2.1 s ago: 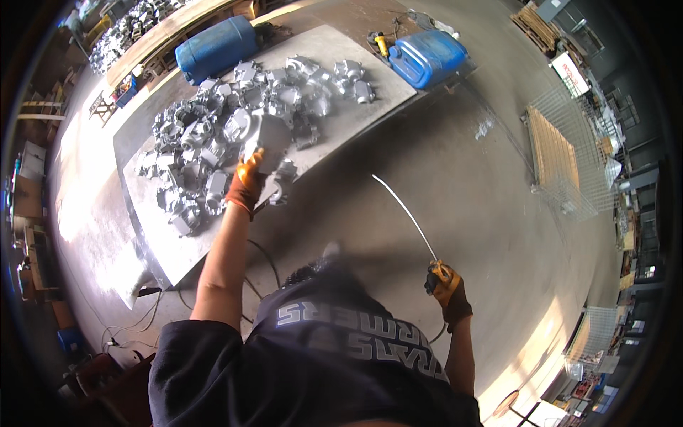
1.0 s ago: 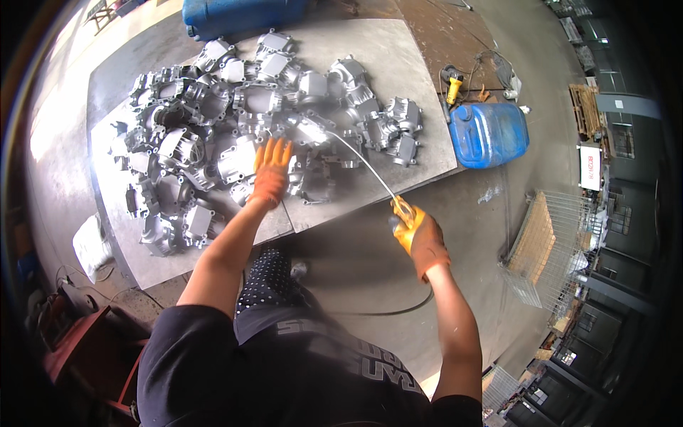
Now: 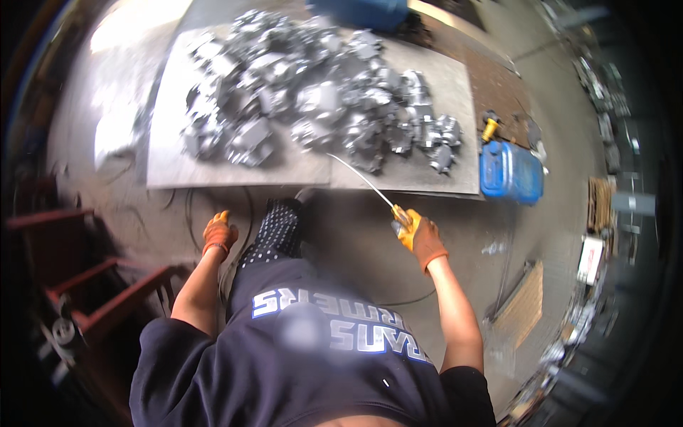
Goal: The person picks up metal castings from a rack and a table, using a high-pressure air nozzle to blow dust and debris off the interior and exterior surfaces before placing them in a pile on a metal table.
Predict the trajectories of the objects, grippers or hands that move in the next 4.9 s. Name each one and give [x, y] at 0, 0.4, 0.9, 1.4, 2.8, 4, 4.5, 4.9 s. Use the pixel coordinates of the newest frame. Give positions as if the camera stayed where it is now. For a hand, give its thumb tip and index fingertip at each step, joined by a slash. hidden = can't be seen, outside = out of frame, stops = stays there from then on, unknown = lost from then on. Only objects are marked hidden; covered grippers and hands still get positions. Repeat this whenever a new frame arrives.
air blow gun with long nozzle: [397, 210] [371, 290] [347, 313] [285, 300] hidden hidden hidden outside
left hand: [233, 229]/[228, 213] [221, 327]/[216, 323] [215, 359]/[213, 356] [187, 368]/[184, 362] [115, 422]/[112, 426] unknown
right hand: [402, 227]/[406, 218] [366, 296]/[369, 288] [346, 325]/[352, 314] [291, 315]/[291, 302] [100, 422]/[94, 416] unknown

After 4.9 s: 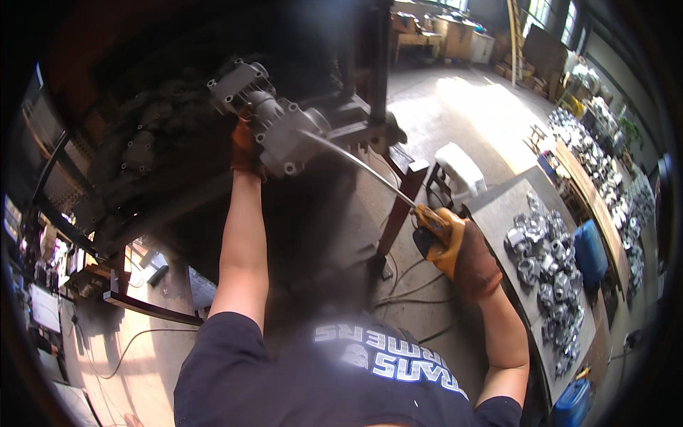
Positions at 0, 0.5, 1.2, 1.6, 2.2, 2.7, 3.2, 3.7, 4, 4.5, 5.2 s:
air blow gun with long nozzle: [423, 215] [498, 325] [527, 380] [541, 373] [564, 370] [550, 402] outside outside [558, 413] [565, 401] [579, 362]
gray metal casting: [269, 115] [374, 178] [516, 245] [544, 233] [576, 267] [597, 339] [592, 358] [567, 335] [575, 327] [586, 320] [578, 329]
left hand: [243, 106]/[260, 102] [359, 154]/[369, 144] [502, 219]/[516, 211] [532, 215]/[546, 215] [570, 252]/[579, 252] [593, 325]/[599, 327] [592, 346]/[596, 350] [570, 322]/[567, 325] [574, 328]/[572, 324] [579, 323]/[579, 324] [514, 333]/[516, 327]
right hand: [421, 236]/[426, 221] [496, 338]/[499, 323] [512, 386]/[520, 378] [534, 376]/[537, 372] [550, 374]/[554, 370] [556, 406]/[556, 400] outside/[540, 426] outside [556, 413]/[556, 412] [563, 399]/[563, 398] [576, 363]/[574, 369]

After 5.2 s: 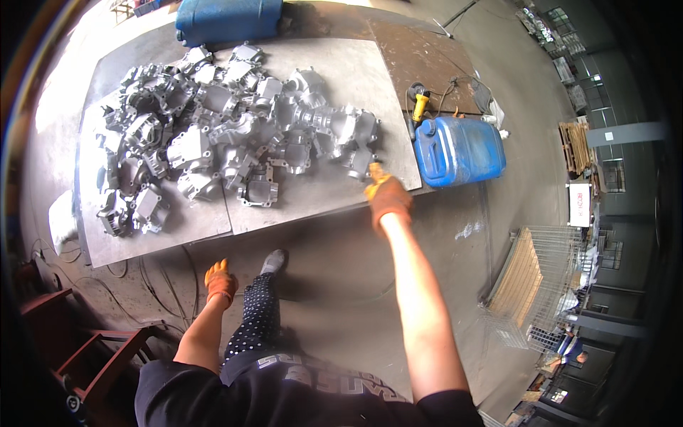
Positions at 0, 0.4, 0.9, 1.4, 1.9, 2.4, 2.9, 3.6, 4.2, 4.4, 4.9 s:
air blow gun with long nozzle: [376, 170] [354, 163] [374, 157] [271, 314] outside hidden hidden hidden hidden hidden hidden
left hand: [230, 276]/[225, 260] [198, 330]/[191, 319] [200, 342]/[195, 334] [213, 370]/[208, 361] outside unknown
right hand: [370, 184]/[379, 187] [352, 175]/[361, 175] [369, 166]/[377, 170] [291, 329]/[283, 309] outside outside unknown

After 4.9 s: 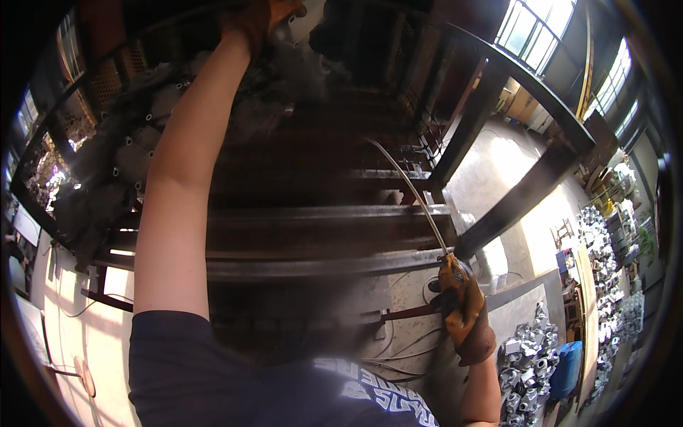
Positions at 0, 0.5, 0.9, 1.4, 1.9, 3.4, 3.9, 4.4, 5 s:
air blow gun with long nozzle: [448, 263] [480, 280] [447, 268] [381, 273] [411, 254] [390, 187] [391, 142] [428, 194] [483, 253]
gray metal casting: [299, 32] [295, 138] [290, 177] [279, 180] [278, 176] [241, 192] stops
gray metal casting: hidden hidden [293, 129] [293, 129] [293, 129] [294, 121] [288, 136] [281, 137] [281, 137]
gray metal casting: hidden hidden hidden hidden hidden hidden [308, 81] [318, 78] [385, 90]
left hand: [304, 19]/[301, 11] [288, 163]/[281, 151] [276, 210]/[278, 188] [263, 215]/[243, 188] [266, 220]/[246, 192] [305, 149]/[304, 134] [272, 148]/[285, 139] [314, 95]/[319, 79] [389, 106]/[382, 79]
right hand: [448, 297]/[447, 267] [482, 323]/[496, 290] [455, 309]/[462, 273] [400, 303]/[403, 271] [417, 291]/[428, 261] [400, 215]/[396, 182] [398, 172]/[401, 149] [431, 234]/[432, 196] [473, 290]/[482, 261]

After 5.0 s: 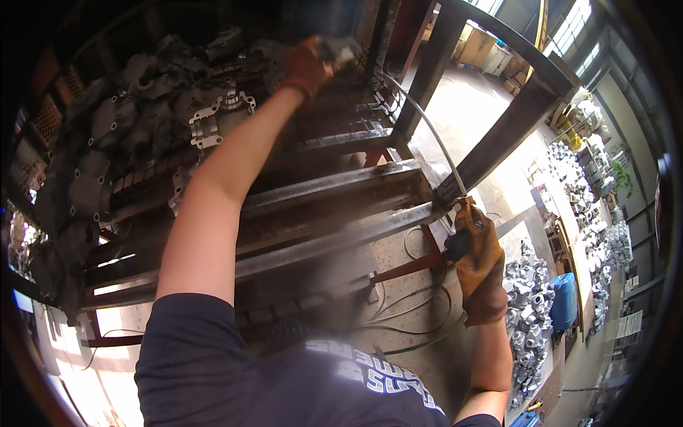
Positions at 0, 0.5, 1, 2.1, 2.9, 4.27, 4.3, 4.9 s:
air blow gun with long nozzle: [466, 206] [469, 193] [434, 207] [408, 182] [388, 130] [436, 197] [431, 201] [467, 228]
gray metal casting: [333, 51] [358, 119] [362, 128] [362, 128] [362, 128] [362, 128] [362, 128] [340, 112]
left hand: [340, 67]/[328, 41] [333, 110]/[331, 92] [333, 93]/[318, 72] [284, 136]/[272, 113] [271, 217]/[264, 197] [290, 129]/[292, 101] [289, 128]/[292, 97] [324, 128]/[319, 103]
right hand: [462, 246]/[466, 214] [460, 226]/[472, 197] [437, 238]/[446, 223] [416, 208]/[419, 178] [384, 170]/[377, 143] [441, 221]/[446, 205] [438, 224]/[443, 208] [461, 262]/[467, 230]

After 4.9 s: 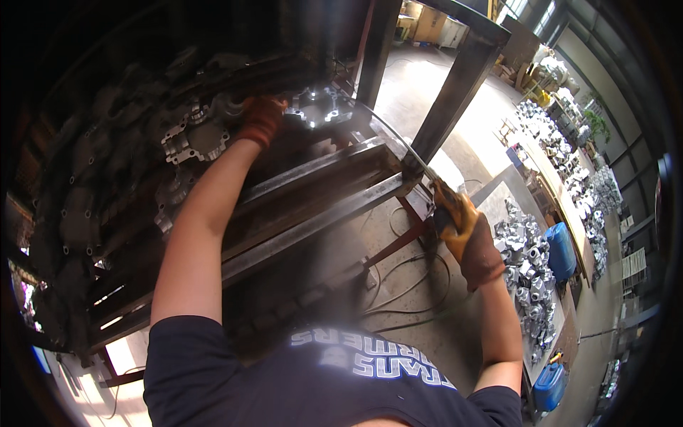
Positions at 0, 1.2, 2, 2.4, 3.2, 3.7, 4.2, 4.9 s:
air blow gun with long nozzle: [439, 189] [514, 358] outside outside [544, 391] [539, 413] outside outside
gray metal casting: [299, 107] [372, 121] [505, 359] [528, 388] [553, 309] [548, 308] [550, 343] [554, 345]
left hand: [287, 125]/[278, 103] [362, 119]/[358, 91] [510, 347]/[517, 348] [535, 381]/[541, 376] [567, 301]/[565, 302] [570, 297]/[567, 297] [567, 333]/[569, 336] [572, 337]/[572, 342]
right hand: [440, 223]/[439, 192] [495, 368]/[511, 360] outside outside [535, 398]/[543, 390] [525, 414]/[536, 405] outside outside

